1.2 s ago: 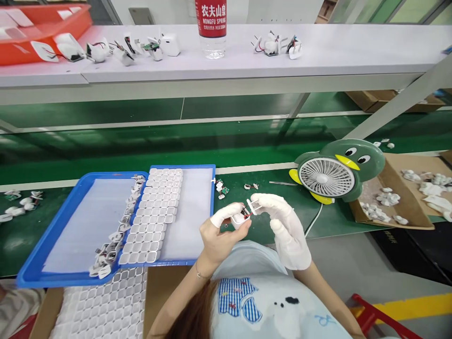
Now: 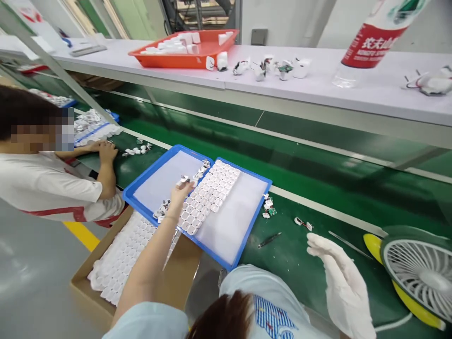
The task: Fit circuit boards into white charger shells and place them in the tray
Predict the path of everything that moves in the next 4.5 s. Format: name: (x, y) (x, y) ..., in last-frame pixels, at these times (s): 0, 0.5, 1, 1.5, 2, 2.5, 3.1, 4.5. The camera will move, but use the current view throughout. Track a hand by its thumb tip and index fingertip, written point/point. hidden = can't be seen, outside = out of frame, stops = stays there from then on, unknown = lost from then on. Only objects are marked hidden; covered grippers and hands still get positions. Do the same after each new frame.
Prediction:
white charger shell: (183, 184) (169, 200) hidden hidden hidden hidden hidden hidden
white charger shell: hidden hidden hidden (214, 201) (261, 209) (303, 238) (294, 237) (304, 247)
circuit board with wired plug cap: (303, 223) (303, 223) (303, 223) (309, 222) (318, 219) (369, 251) (373, 264) (312, 256)
left hand: (194, 182)/(194, 182) (176, 191)/(173, 190) unknown
right hand: (326, 260)/(317, 243) (299, 242)/(293, 231) (269, 221)/(271, 207) (293, 207)/(295, 203) (335, 221)/(330, 215) (398, 260)/(397, 251) (405, 270)/(417, 254) (331, 273)/(335, 244)

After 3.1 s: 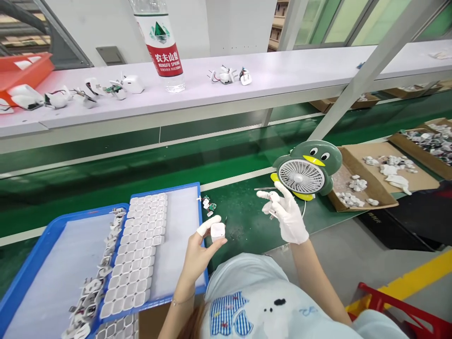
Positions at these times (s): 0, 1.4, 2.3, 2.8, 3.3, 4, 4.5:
white charger shell: (218, 232) (207, 244) (221, 240) (220, 237) (216, 235) (211, 233) (216, 238)
circuit board with wired plug cap: (269, 204) (232, 235) (235, 236) (233, 233) (229, 231) (233, 225) (228, 233)
left hand: (225, 238)/(218, 219) (215, 255)/(212, 230) (227, 244)/(223, 226) (224, 241)/(222, 224) (222, 239)/(219, 224) (214, 237)/(209, 222) (221, 242)/(217, 226)
right hand: (272, 200)/(275, 184) (241, 240)/(226, 220) (242, 240)/(234, 230) (240, 237)/(234, 225) (234, 236)/(230, 223) (237, 230)/(230, 218) (232, 238)/(225, 223)

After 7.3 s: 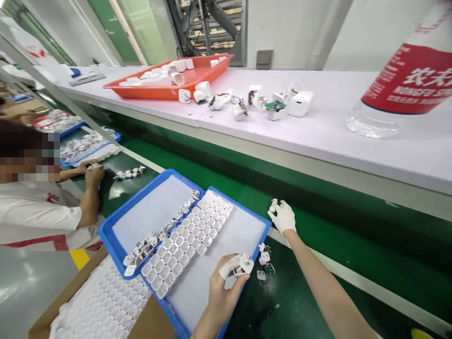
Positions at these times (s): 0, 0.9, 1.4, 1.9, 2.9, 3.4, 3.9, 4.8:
white charger shell: (239, 269) (238, 308) outside outside outside outside (257, 324) outside
circuit board with wired plug cap: (245, 264) (246, 288) outside outside outside outside (252, 301) outside
circuit board with wired plug cap: (273, 206) hidden hidden hidden hidden hidden (291, 295) (291, 295)
circuit board with wired plug cap: (277, 202) hidden hidden hidden hidden (292, 275) stops
left hand: (246, 273)/(245, 261) (254, 301)/(243, 282) outside outside outside outside (255, 316)/(259, 298) outside
right hand: (268, 204)/(271, 197) (288, 295)/(288, 270) outside unknown

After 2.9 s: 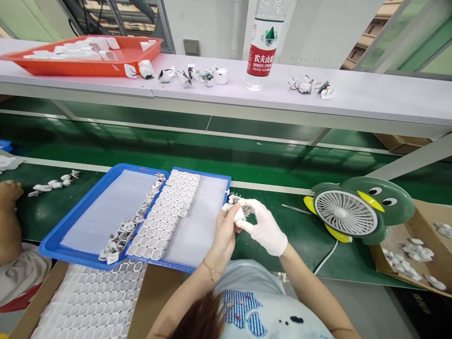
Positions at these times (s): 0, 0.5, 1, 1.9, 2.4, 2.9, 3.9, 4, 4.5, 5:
white charger shell: (239, 218) (245, 219) (226, 204) (243, 204) (254, 208) (255, 210) (257, 220) (258, 221) (234, 204) (169, 220)
circuit board with wired plug cap: (230, 206) (238, 208) (221, 195) (234, 194) (238, 200) (237, 202) (240, 207) (241, 207) (227, 194) (162, 219)
black tweezers: hidden hidden hidden (285, 225) (287, 233) (282, 234) (277, 242) (277, 242) (283, 233) hidden
left hand: (242, 203)/(240, 208) (251, 210)/(247, 215) (223, 196)/(225, 197) (237, 194)/(240, 197) (247, 200)/(248, 199) (252, 206)/(250, 202) (265, 222)/(259, 220) (266, 222)/(261, 220) (229, 192)/(234, 196) (173, 211)/(171, 213)

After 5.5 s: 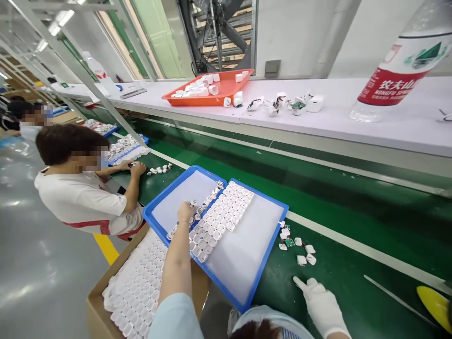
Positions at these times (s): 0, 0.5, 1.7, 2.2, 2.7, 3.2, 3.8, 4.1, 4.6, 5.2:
white charger shell: hidden hidden hidden (232, 222) (248, 231) (296, 255) (337, 307) (391, 328) outside outside
circuit board with wired plug cap: (306, 260) (306, 260) (306, 260) (307, 252) (307, 258) (311, 254) (421, 337) outside outside outside
right hand: (308, 296)/(294, 280) (304, 288)/(293, 271) (317, 283)/(318, 267) (313, 256)/(313, 244) (306, 253)/(310, 251) (309, 249)/(305, 245) outside/(408, 316) outside outside outside

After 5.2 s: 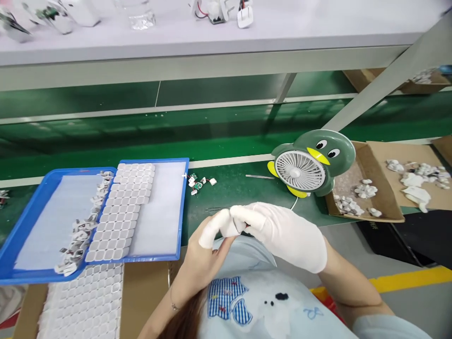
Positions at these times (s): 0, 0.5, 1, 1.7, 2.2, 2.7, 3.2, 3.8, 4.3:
white charger shell: (230, 227) (224, 240) (226, 254) (196, 226) (140, 234) (52, 232) hidden hidden hidden
circuit board with wired plug cap: (241, 224) (232, 231) (221, 233) (184, 215) (130, 245) hidden hidden hidden hidden
white charger shell: hidden hidden hidden hidden hidden hidden hidden (127, 208) (188, 229)
left hand: (230, 235)/(231, 212) (228, 240)/(218, 229) (232, 242)/(223, 242) (189, 216)/(196, 221) (134, 237)/(141, 228) (58, 222)/(58, 220) (80, 221)/(79, 219) (139, 206)/(138, 207) (194, 237)/(189, 226)
right hand: (248, 234)/(228, 213) (229, 244)/(232, 232) (227, 256)/(224, 238) (226, 238)/(214, 222) (203, 247)/(191, 237) (163, 261)/(159, 250) (156, 266)/(155, 253) (228, 248)/(224, 235) (241, 227)/(237, 216)

